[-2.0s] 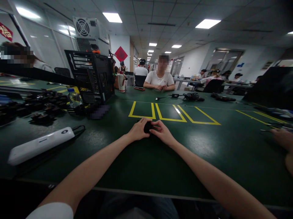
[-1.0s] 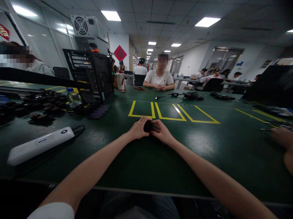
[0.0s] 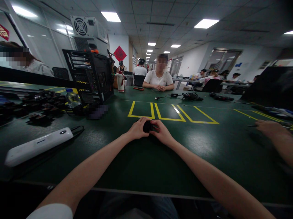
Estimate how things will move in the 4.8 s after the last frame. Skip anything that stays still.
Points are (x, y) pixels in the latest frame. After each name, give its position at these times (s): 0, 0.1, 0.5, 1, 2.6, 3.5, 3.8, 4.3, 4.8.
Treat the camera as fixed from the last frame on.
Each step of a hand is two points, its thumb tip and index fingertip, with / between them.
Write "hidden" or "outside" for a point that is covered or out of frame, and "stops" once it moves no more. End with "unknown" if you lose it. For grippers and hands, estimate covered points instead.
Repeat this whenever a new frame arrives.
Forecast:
black computer mouse: (147, 127) (147, 126) (146, 125) (152, 122) (116, 199) (55, 155) (56, 154) (58, 154) (55, 153)
small black mouse part: hidden (155, 129) (157, 128) (164, 126) hidden hidden hidden hidden hidden
left hand: (149, 134)/(152, 121) (149, 134)/(152, 121) (149, 132)/(150, 120) (157, 126)/(154, 117) (106, 196)/(118, 182) (65, 157)/(69, 144) (64, 156)/(68, 144) (64, 155)/(68, 145) (63, 155)/(65, 143)
right hand: (151, 132)/(151, 124) (152, 132)/(152, 125) (154, 132)/(156, 123) (161, 130)/(162, 122) (146, 217)/(145, 181) (199, 170)/(200, 160) (198, 170)/(199, 161) (199, 171)/(199, 162) (195, 172)/(194, 163)

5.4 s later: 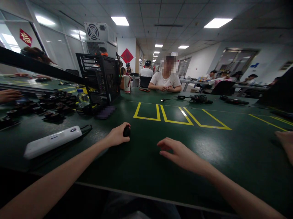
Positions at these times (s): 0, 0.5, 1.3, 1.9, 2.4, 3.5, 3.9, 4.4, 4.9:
black computer mouse: (126, 131) (153, 125) (154, 128) stops
left hand: (129, 138)/(130, 127) (156, 131)/(155, 120) (158, 136)/(159, 121) stops
right hand: (163, 152)/(158, 146) (155, 124)/(154, 123) (159, 131)/(158, 125) stops

